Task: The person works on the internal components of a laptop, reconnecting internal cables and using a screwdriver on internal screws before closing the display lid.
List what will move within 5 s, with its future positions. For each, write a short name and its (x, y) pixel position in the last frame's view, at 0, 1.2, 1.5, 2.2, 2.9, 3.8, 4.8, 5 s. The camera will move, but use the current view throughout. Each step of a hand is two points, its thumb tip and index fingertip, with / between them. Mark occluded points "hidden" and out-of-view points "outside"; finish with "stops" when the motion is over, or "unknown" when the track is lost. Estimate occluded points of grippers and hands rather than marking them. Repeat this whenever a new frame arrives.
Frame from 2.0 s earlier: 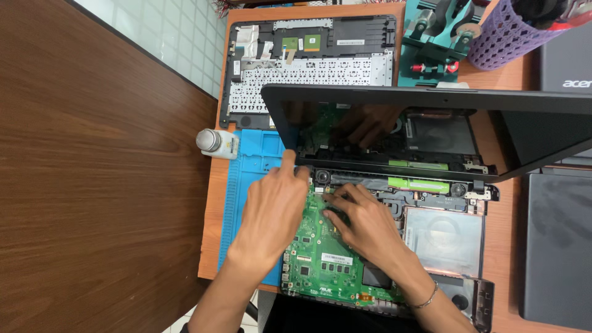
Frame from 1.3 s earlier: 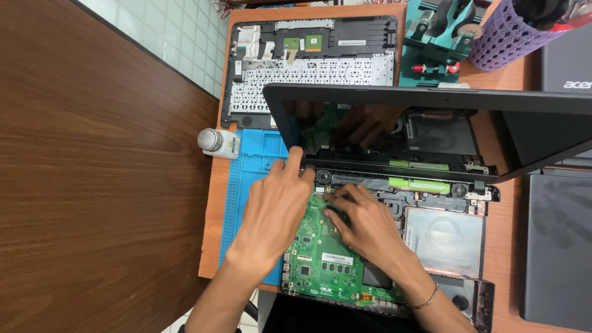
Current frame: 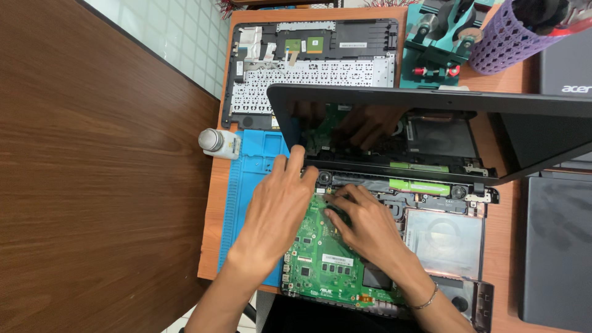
left hand: (290, 197)/(301, 183) (291, 198)/(297, 187) (295, 193)/(296, 188) (299, 186)/(289, 185) (296, 194)/(302, 185) (291, 192)/(294, 188) (295, 193)/(299, 187) (311, 188)/(292, 184)

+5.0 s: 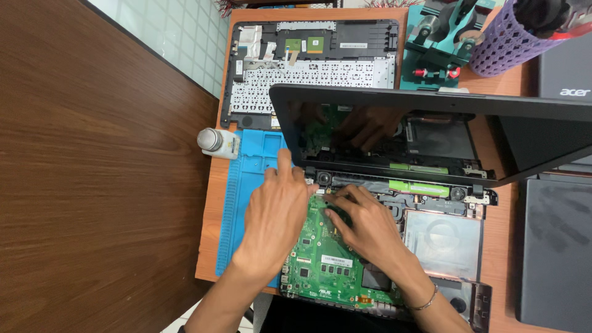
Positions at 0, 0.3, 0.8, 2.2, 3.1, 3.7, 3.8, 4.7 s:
small yellow-green screwdriver: hidden hidden hidden hidden hidden (292, 185) (283, 183) (251, 190)
left hand: (310, 188)/(291, 184) (295, 193)/(300, 187) (294, 194)/(297, 186) (289, 194)/(290, 193) (288, 190)/(289, 191) (286, 187)/(276, 190) (283, 187)/(269, 188) (246, 194)/(239, 198)
right hand: (328, 214)/(327, 198) (328, 214)/(328, 199) (329, 214)/(327, 199) (329, 214)/(329, 199) (327, 214)/(327, 198) (326, 213)/(323, 197) (326, 214)/(323, 197) (317, 208)/(314, 187)

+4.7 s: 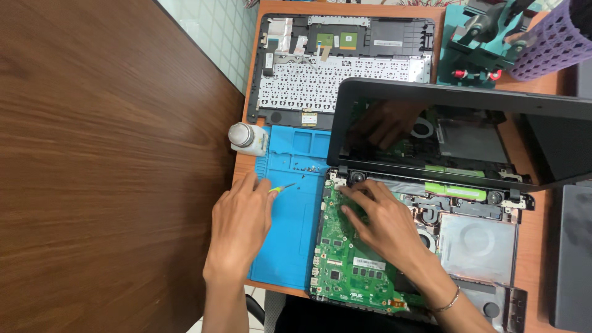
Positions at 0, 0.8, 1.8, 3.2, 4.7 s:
small yellow-green screwdriver: (278, 189) (286, 181) (298, 195) (299, 199) hidden
left hand: (273, 193)/(265, 196) (281, 186)/(271, 190) (291, 199)/(309, 202) (297, 204)/(300, 205) (510, 212)/(510, 213)
right hand: (345, 210)/(342, 188) (343, 208)/(341, 188) (439, 214)/(447, 198) (514, 229)/(551, 199) (551, 196)/(566, 173)

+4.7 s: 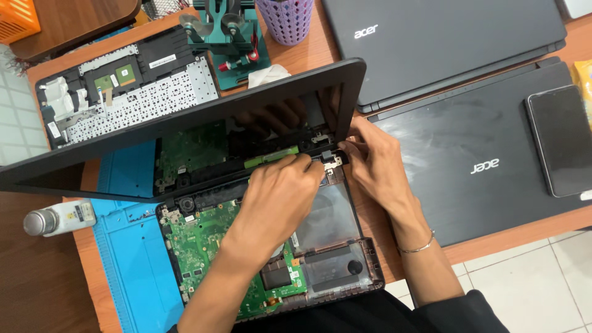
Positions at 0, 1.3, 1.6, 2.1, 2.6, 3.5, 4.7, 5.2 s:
left hand: (305, 179)/(307, 180) (332, 175)/(330, 180) (329, 177)/(330, 172) (324, 176)/(330, 162) (323, 179)/(326, 182) (324, 176)/(325, 182) (322, 176)/(324, 181) (321, 170)/(319, 174)

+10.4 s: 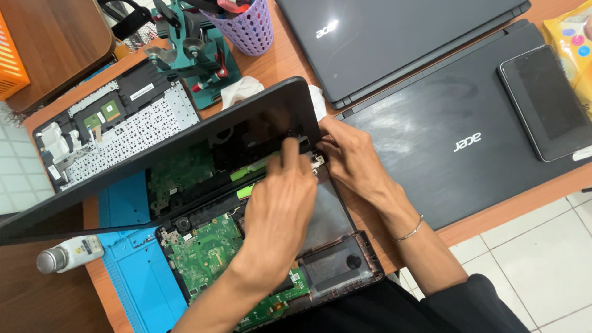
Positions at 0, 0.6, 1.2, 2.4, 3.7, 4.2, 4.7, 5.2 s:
left hand: (286, 187)/(289, 174) (302, 179)/(301, 175) (315, 178)/(298, 176) (301, 188)/(304, 178) (293, 178)/(293, 176) (307, 183)/(310, 182) (304, 186)/(309, 180) (309, 184)/(294, 179)

